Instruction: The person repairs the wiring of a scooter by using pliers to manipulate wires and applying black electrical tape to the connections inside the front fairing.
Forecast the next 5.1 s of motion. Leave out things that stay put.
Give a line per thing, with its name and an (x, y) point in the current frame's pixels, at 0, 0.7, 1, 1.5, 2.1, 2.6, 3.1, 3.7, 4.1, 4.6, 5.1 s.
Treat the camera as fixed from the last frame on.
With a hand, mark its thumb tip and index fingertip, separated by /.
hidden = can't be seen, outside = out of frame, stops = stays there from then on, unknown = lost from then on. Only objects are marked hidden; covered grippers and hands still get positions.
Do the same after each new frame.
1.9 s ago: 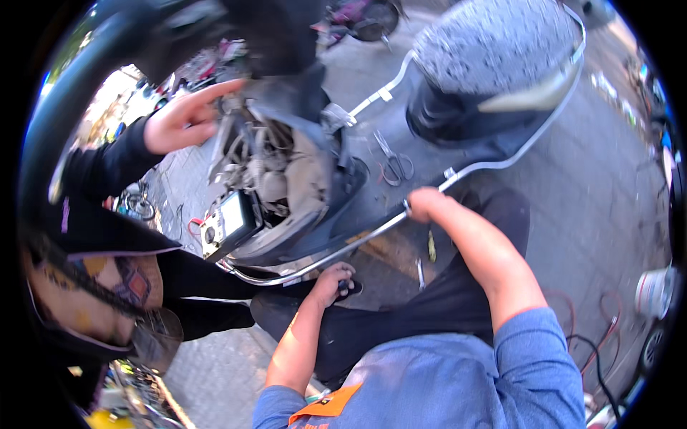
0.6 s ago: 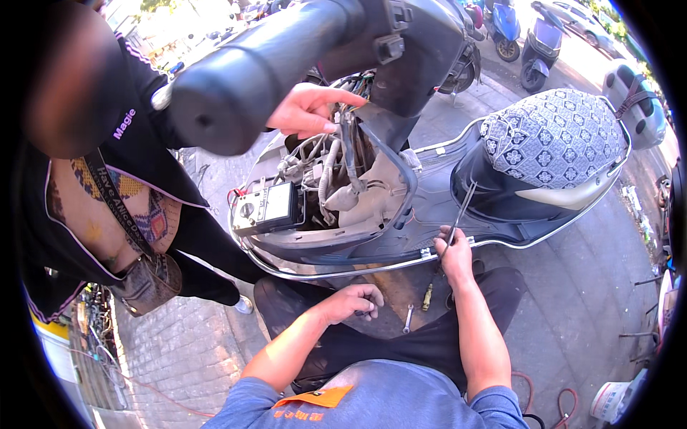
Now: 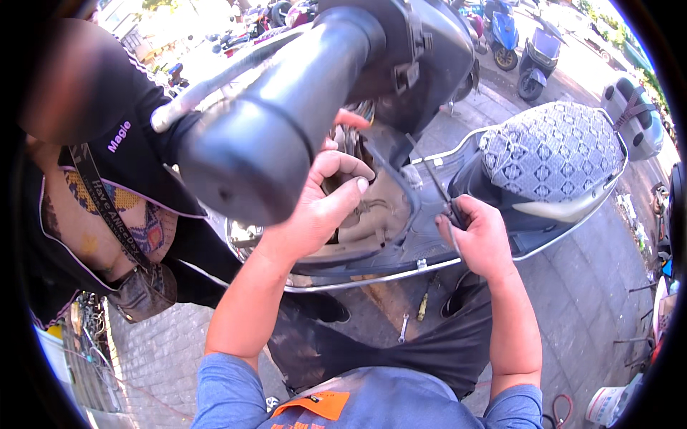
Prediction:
metal scissors with dark handles: (444, 197) (426, 200) (425, 194) (406, 178) (421, 173) (410, 168) (398, 164) (406, 157) (411, 153) (416, 148) (399, 143)
bundle of thin scooter wires: hidden hidden hidden hidden (353, 126) (367, 108) (382, 90) (379, 98) (377, 103) (401, 100) hidden
left hand: (362, 199)/(365, 191) (373, 137)/(364, 116) (377, 132)/(366, 109) (357, 121)/(362, 104) (375, 123)/(365, 112) (366, 124)/(364, 118) (366, 120)/(363, 116) (365, 117)/(360, 105) (374, 108)/(364, 101) (369, 107)/(362, 99) (373, 110)/(373, 103)
right hand: (439, 232)/(454, 233) (420, 227)/(438, 228) (419, 222)/(435, 223) (411, 200)/(431, 204) (416, 184)/(453, 201) (412, 178)/(443, 208) (397, 179)/(435, 204) (406, 186)/(429, 196) (430, 177)/(450, 174) (432, 174)/(453, 172) (418, 170)/(443, 167)

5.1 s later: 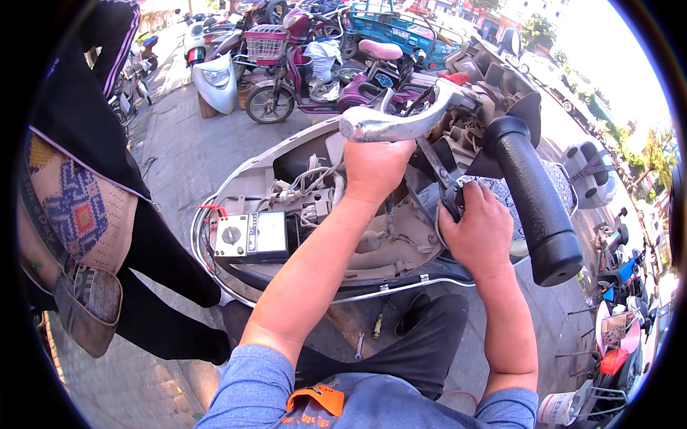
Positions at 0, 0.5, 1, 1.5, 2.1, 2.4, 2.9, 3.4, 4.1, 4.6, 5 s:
metal scissors with dark handles: (444, 180) (446, 184) (456, 194) (448, 203) (442, 182) (440, 192) (440, 200) (442, 210) (448, 281) (463, 274) (400, 268)
bundle of thin scooter wires: hidden hidden hidden hidden (421, 125) (419, 128) (415, 134) (422, 145) (396, 173) stops
left hand: (410, 138)/(408, 131) (411, 139)/(410, 133) (411, 144)/(411, 136) (409, 145)/(408, 137) (410, 141)/(406, 132) (412, 139)/(410, 130) (413, 145)/(412, 135) (413, 152)/(408, 141) (365, 183)/(366, 176) (316, 158)/(325, 155) (256, 307)/(271, 318)
right hand: (444, 203)/(465, 204) (444, 204)/(466, 205) (460, 207)/(456, 220) (441, 214)/(450, 222) (431, 204)/(446, 221) (434, 209)/(451, 220) (436, 206)/(441, 226) (436, 231)/(450, 247) (431, 299)/(435, 303) (445, 283)/(444, 291) (396, 273)/(400, 274)

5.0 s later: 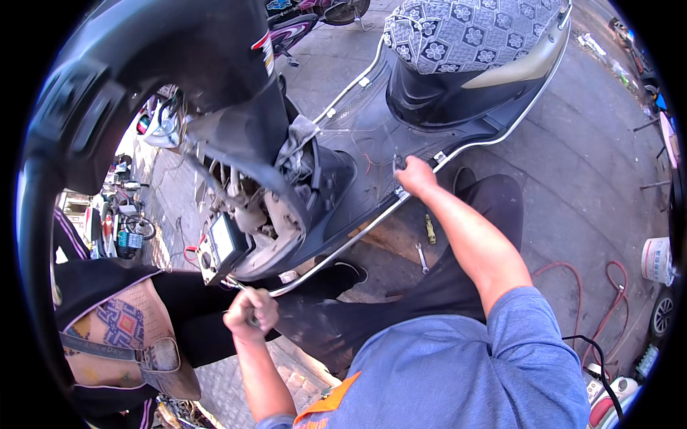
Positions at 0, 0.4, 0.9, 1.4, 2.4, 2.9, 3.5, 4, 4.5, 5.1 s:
metal scissors with dark handles: (399, 163) (396, 160) (387, 179) (391, 180) (352, 270) (366, 275) (365, 241) (364, 250) (376, 254) (359, 272)
roll of black electrical tape: (252, 317) (271, 325) (272, 319) (278, 314) (357, 301) (333, 321) hidden hidden hidden hidden
left hand: (237, 308)/(257, 308) (253, 309)/(274, 309) (253, 302)/(275, 306) (264, 293)/(285, 297) (350, 283)/(349, 276) (320, 296)/(320, 289) (289, 279)/(295, 264) (307, 286)/(319, 278) (346, 285)/(336, 276) (345, 285)/(335, 283)
right hand: (396, 172)/(405, 168) (391, 163)/(400, 161) (389, 191)/(400, 183) (396, 191)/(402, 185) (359, 292)/(351, 279) (363, 295)/(357, 283) (360, 279)/(368, 255) (358, 282)/(375, 262) (370, 282)/(387, 268) (359, 300)/(379, 285)

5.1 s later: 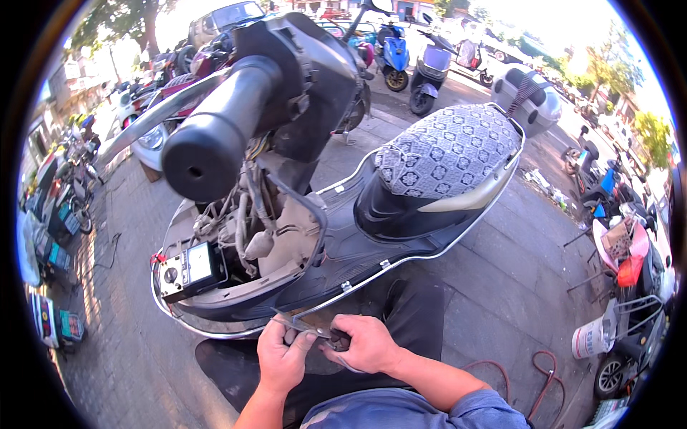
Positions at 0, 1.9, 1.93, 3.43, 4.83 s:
metal scissors with dark handles: (317, 332) hidden hidden (352, 250) (352, 250)
bundle of thin scooter wires: (249, 169) (249, 169) (249, 169) (249, 173) (262, 175)
left hand: (313, 332)/(303, 330) (247, 333)/(253, 330) (245, 329)/(251, 325) (253, 178)/(257, 183) (263, 185)/(268, 177)
right hand: (322, 349)/(342, 338) (354, 229)/(354, 232) (361, 228)/(360, 231) (270, 188)/(259, 181) (271, 171)/(279, 177)

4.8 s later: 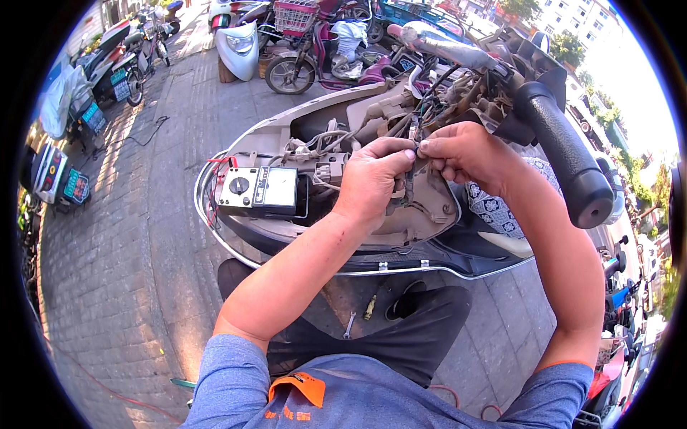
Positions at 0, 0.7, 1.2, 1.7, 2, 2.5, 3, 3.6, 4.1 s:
bundle of thin scooter wires: (416, 144) (415, 145) (414, 143) (400, 149) (398, 146) (396, 142) (427, 156) (434, 155) (419, 149)
left hand: (411, 153)/(416, 148) (412, 156)/(417, 151) (412, 158)/(416, 153) (402, 161)/(405, 155) (400, 158)/(399, 162) (398, 161)/(402, 156) (415, 169)/(421, 165) (421, 169)/(427, 165) (411, 160)/(415, 160)
right hand: (425, 146)/(427, 153) (424, 151)/(423, 155) (444, 164)/(426, 147) (415, 163)/(412, 150) (420, 169)/(423, 163) (410, 150)/(411, 149) (437, 174)/(424, 155) (434, 157)/(443, 163) (424, 164)/(415, 149)

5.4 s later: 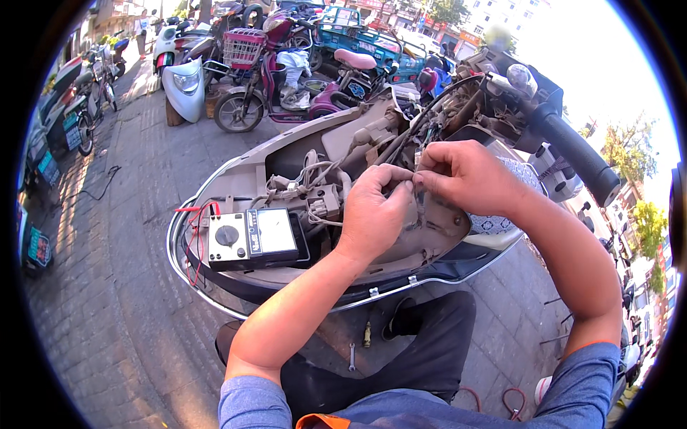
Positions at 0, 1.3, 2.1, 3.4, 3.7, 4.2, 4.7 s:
roll of black electrical tape: hidden hidden hidden (383, 215) (383, 211) (433, 192) (445, 203)
bundle of thin scooter wires: (416, 172) (408, 171) (408, 164) (414, 157) (414, 157) (414, 157) hidden
left hand: (407, 185)/(408, 182) (404, 181)/(403, 181) (405, 177)/(401, 177) (393, 174)/(399, 180) (388, 176)/(396, 181) (384, 171)/(384, 167) (432, 232)/(425, 181)
right hand: (421, 179)/(430, 178) (421, 181)/(420, 171) (428, 174)/(424, 168) (421, 185)/(417, 165) (390, 243)/(399, 215) (441, 210)/(437, 186) (465, 206)/(438, 189)

